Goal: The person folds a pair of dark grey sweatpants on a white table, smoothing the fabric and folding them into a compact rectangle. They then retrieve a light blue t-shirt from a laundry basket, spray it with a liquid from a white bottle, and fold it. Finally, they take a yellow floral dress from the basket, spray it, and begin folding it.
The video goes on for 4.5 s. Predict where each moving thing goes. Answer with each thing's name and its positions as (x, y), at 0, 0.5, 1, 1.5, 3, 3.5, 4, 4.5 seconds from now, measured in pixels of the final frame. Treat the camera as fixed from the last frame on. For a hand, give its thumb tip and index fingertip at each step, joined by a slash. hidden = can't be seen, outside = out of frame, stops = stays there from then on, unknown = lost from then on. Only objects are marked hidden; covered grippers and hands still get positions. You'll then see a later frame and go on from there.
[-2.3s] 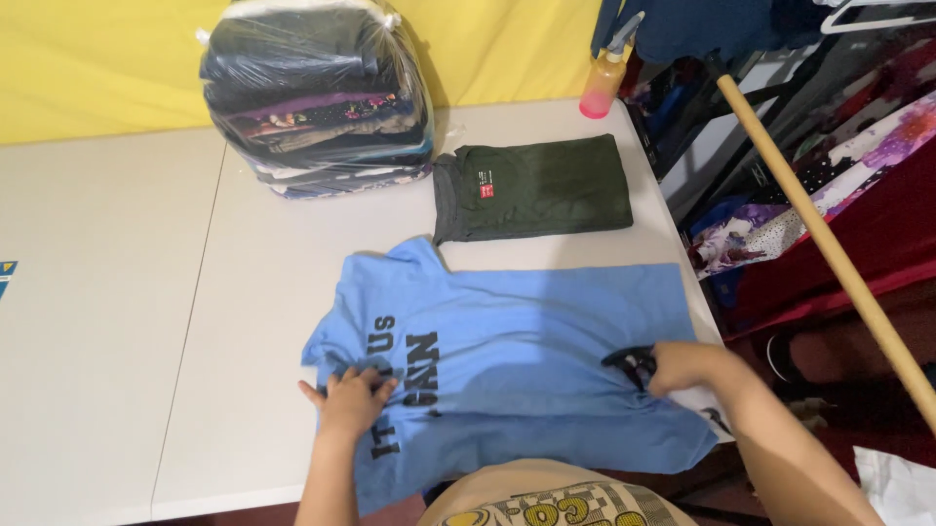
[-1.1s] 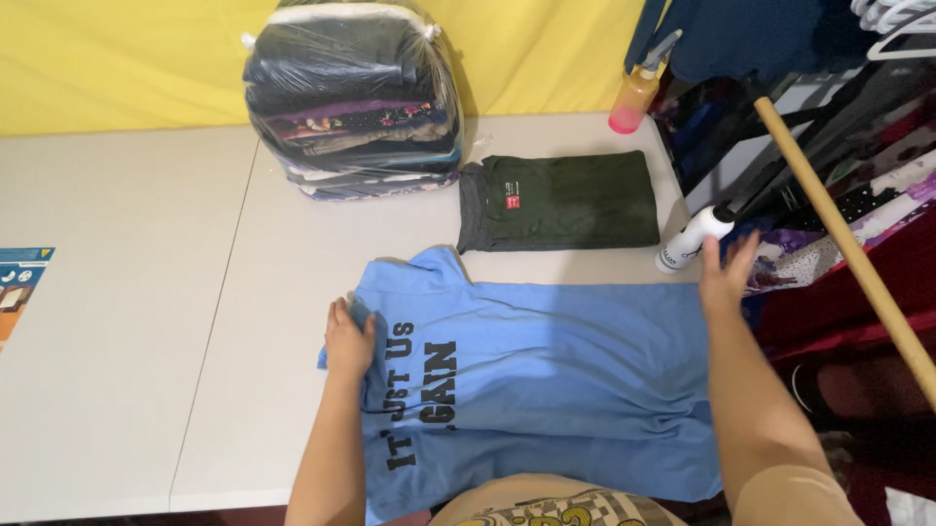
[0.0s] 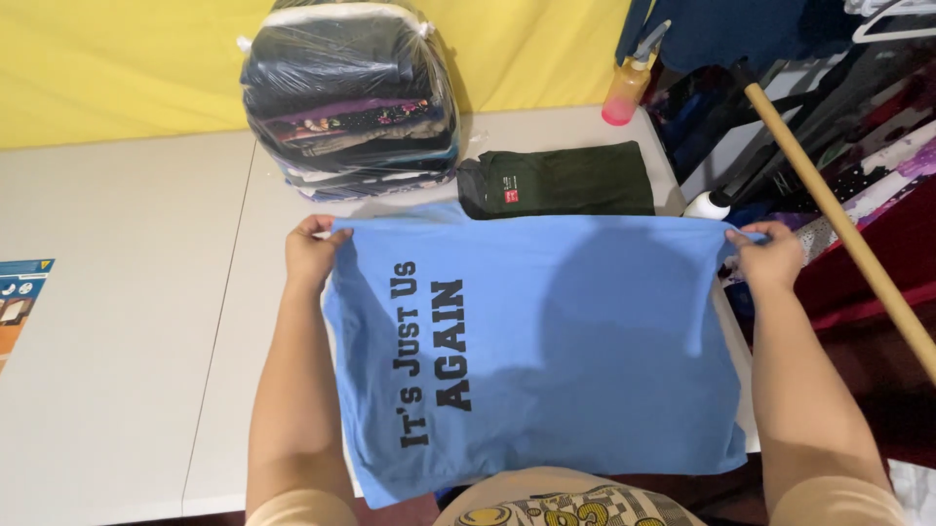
light blue t-shirt: (534, 343) (540, 382) (541, 377) (543, 378) (537, 356) (538, 356) (534, 351) (536, 344)
left hand: (345, 235)/(338, 227) (370, 387)/(362, 374) (378, 372)/(354, 375) (361, 310)/(339, 287) (417, 306)/(422, 288) (470, 335)/(474, 327) (488, 435)/(478, 369) (451, 396)/(460, 376)
right hand: (733, 237)/(747, 235) (739, 321)/(729, 317) (717, 319)/(736, 304) (695, 296)/(716, 299) (702, 284)/(722, 275) (678, 317)/(688, 299) (635, 348)/(647, 312) (535, 430)/(536, 373)

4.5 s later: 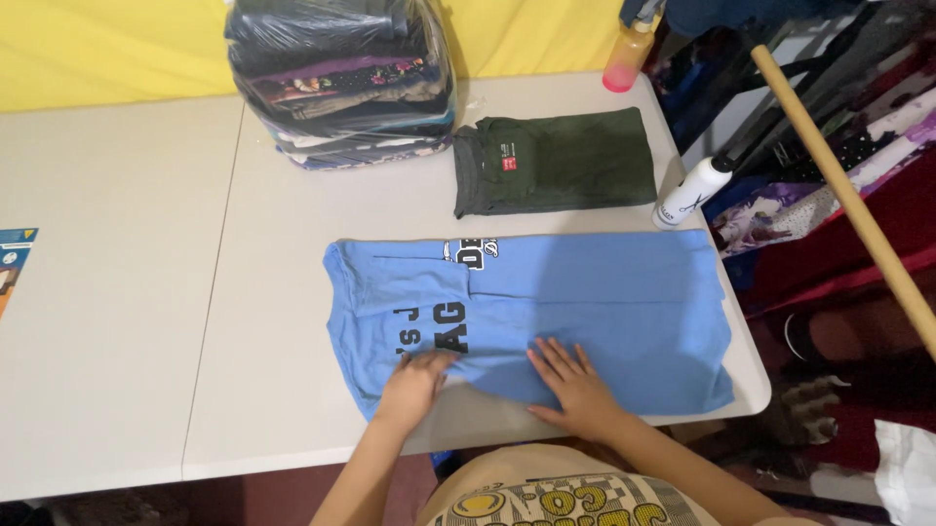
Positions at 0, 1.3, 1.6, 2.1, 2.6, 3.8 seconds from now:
light blue t-shirt: (529, 321) (535, 295) (529, 286) (529, 288) (528, 305) (557, 309)
left hand: (443, 374)/(452, 354) (386, 293)/(367, 274) (353, 272)/(345, 269) (346, 329)/(328, 339) (332, 358)/(326, 332) (536, 344)/(528, 310)
right hand: (528, 407)/(530, 350) (731, 279)/(739, 274) (717, 278)/(724, 281) (718, 286)/(731, 283) (716, 293)/(738, 295) (708, 277)/(728, 211)

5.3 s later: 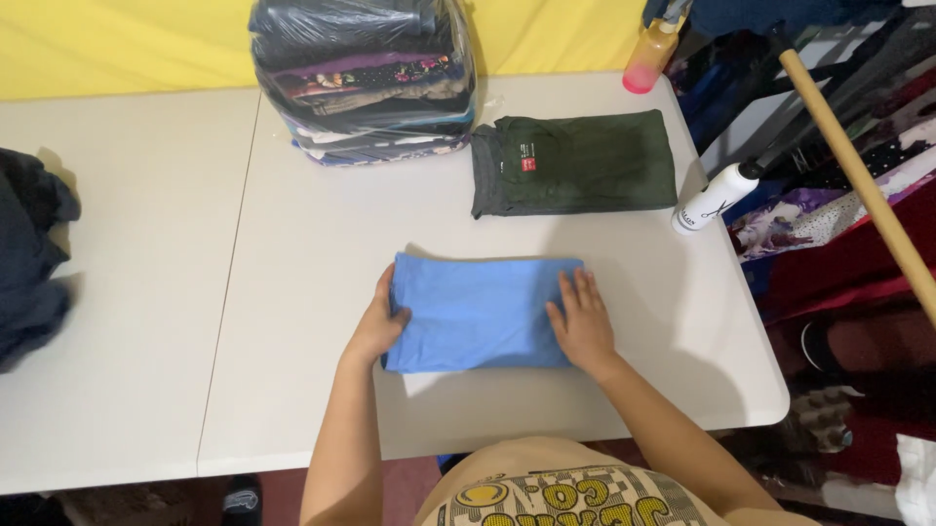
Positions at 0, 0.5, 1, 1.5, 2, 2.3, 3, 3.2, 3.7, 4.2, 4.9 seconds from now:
light blue t-shirt: (486, 314) (486, 317) (488, 311) (485, 304) (473, 275) (474, 249) (573, 165) (580, 130) (577, 121) (569, 134) (583, 120)
left hand: (410, 313)/(394, 265) (498, 315)/(485, 283) (442, 297)/(415, 273) (460, 306)/(481, 324) (443, 279)/(475, 276) (443, 265)/(465, 258) (468, 224)/(466, 204) (491, 194)/(480, 149) (506, 180)/(501, 134) (490, 196)/(483, 165) (552, 158)/(527, 140)
right hand: (551, 308)/(563, 279) (522, 312)/(532, 279) (558, 292)/(582, 271) (531, 290)/(546, 279) (569, 342)/(552, 339) (557, 289)/(545, 284) (645, 183)/(646, 151) (657, 160)/(648, 137) (642, 161)/(645, 141) (627, 176)/(639, 150) (603, 147)/(622, 140)

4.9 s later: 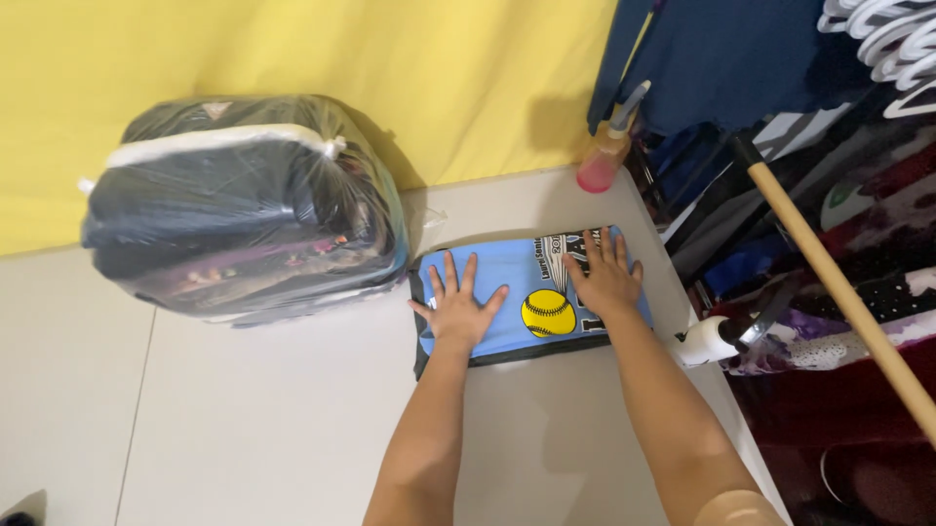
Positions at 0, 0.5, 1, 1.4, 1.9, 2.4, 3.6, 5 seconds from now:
light blue t-shirt: (526, 295) (521, 291) (539, 270) stops
left hand: (505, 287)/(474, 258) (442, 333)/(424, 304) (454, 425)/(435, 384) (487, 492)/(474, 443) outside/(579, 503) outside outside outside
right hand: (565, 254)/(587, 233) (582, 271)/(612, 255) (573, 379)/(615, 362) (581, 475)/(614, 443) outside outside outside outside

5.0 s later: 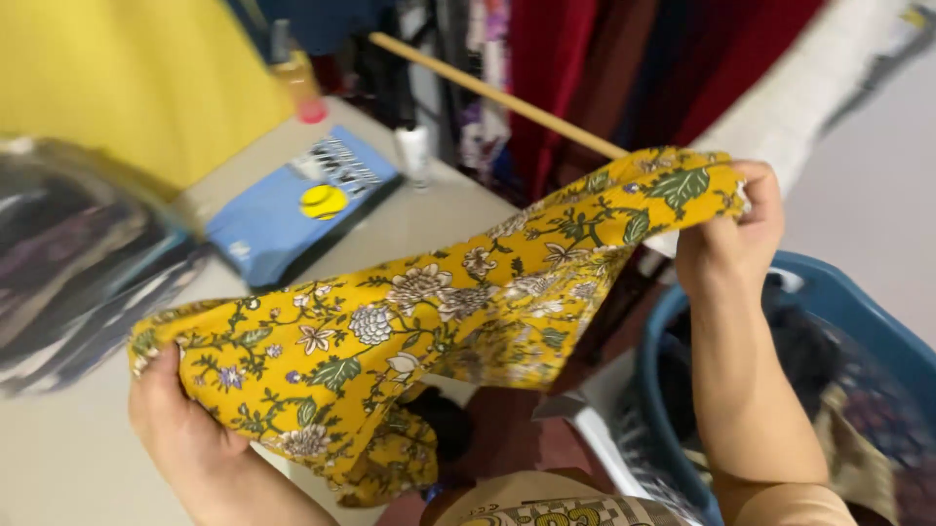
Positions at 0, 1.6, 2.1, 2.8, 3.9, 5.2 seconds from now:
white spray bottle with black nozzle: (414, 150) (414, 150) (414, 150) (414, 150) (426, 157) (407, 383)
yellow floral dress: (439, 314) (435, 276) (416, 317) (335, 308) (380, 325) (397, 310)
left hand: (162, 354)/(169, 336) (290, 467)/(240, 456) (328, 385)/(291, 400) (33, 378)/(59, 347) (286, 413)/(279, 436) (263, 400)/(276, 420)
right hand: (696, 197)/(724, 180) (585, 45)/(579, 37) (485, 255)/(456, 224) (481, 195)/(467, 178) (415, 150)/(434, 120) (403, 419)/(395, 414)

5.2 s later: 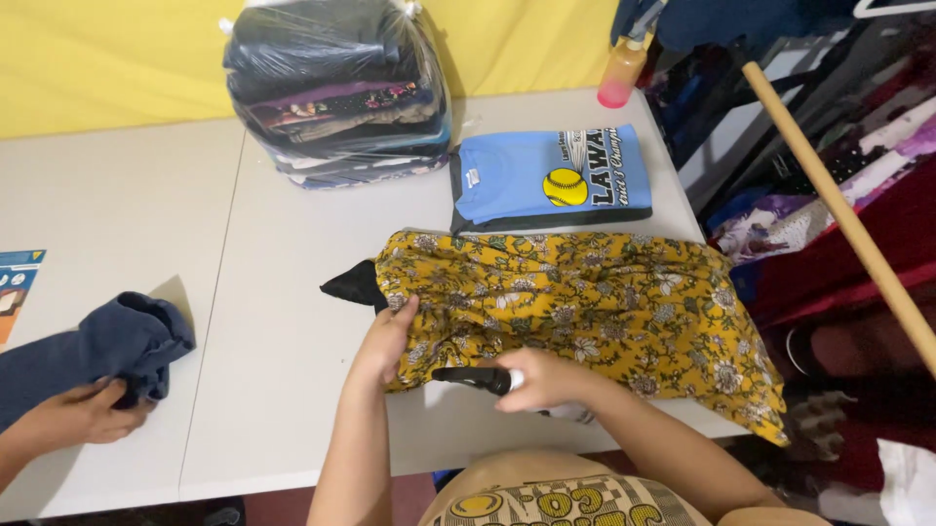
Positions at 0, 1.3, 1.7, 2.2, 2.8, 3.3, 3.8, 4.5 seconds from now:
white spray bottle with black nozzle: (544, 393) (678, 394) (706, 395) (724, 388) (708, 394) (743, 388) (674, 392) (889, 305)
yellow floral dress: (563, 314) (521, 301) (540, 300) (540, 292) (532, 293) (522, 294) (518, 302) (670, 253)
left hand: (413, 296)/(403, 314) (281, 282)/(275, 266) (489, 324)/(460, 275) (540, 347)/(533, 326) (517, 354)/(567, 322) (536, 330)/(530, 320) (600, 370)/(616, 292) (365, 333)/(371, 303)
right hand: (503, 406)/(497, 395) (624, 373)/(629, 343) (642, 359)/(669, 332) (661, 353)/(691, 332) (653, 398)/(647, 357) (696, 365)/(712, 340) (659, 401)/(632, 370) outside

